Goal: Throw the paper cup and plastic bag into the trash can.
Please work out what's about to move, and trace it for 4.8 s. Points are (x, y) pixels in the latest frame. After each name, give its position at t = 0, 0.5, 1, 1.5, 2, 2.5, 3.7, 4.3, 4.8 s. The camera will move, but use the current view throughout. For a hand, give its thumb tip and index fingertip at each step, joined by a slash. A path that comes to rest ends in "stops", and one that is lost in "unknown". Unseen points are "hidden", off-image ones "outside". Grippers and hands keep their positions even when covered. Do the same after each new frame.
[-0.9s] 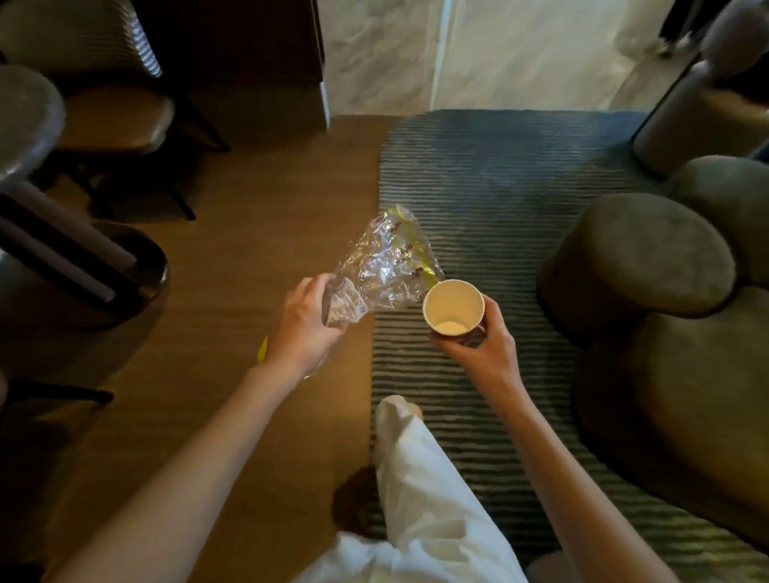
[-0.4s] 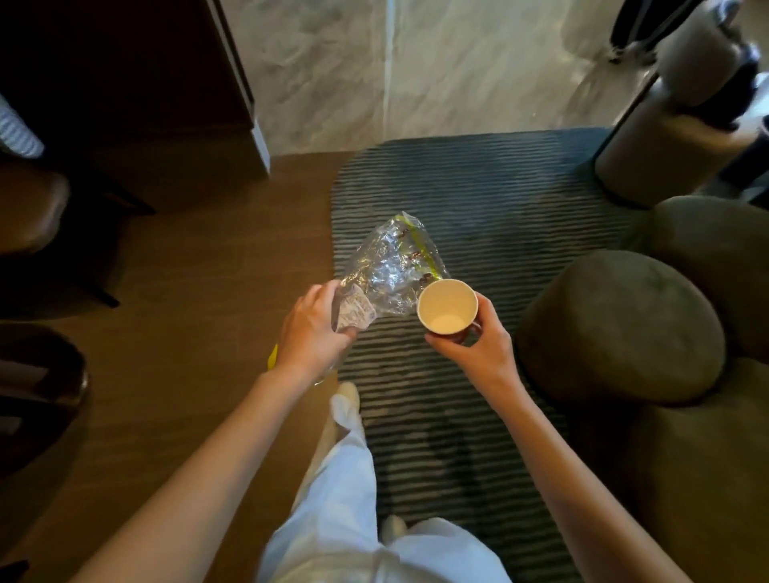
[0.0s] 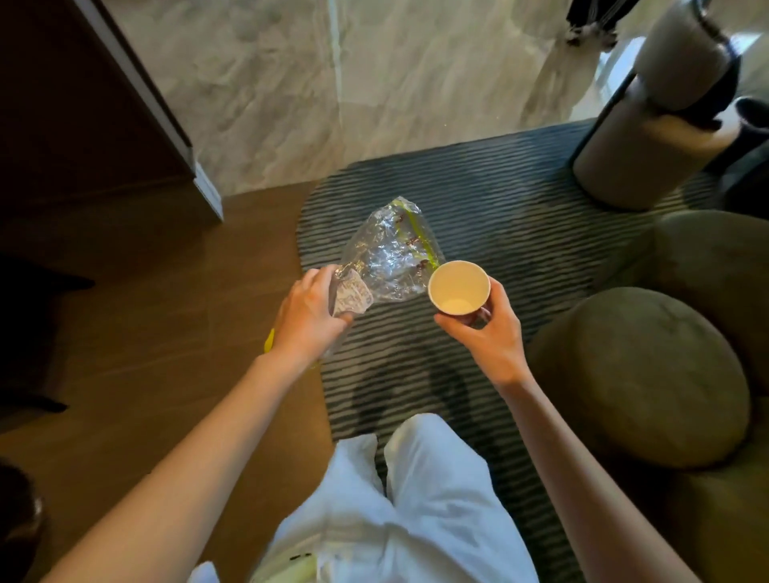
clear plastic bag with yellow trim: (382, 261) (412, 106) (430, 16) outside outside outside outside outside outside
paper cup: (459, 291) (469, 116) (479, 17) outside outside outside outside outside outside
left hand: (354, 312)/(338, 267) (393, 140)/(384, 110) (410, 39)/(403, 18) outside outside outside outside outside outside
right hand: (436, 322)/(466, 277) (453, 137)/(473, 109) (464, 27)/(484, 16) outside outside outside outside outside outside

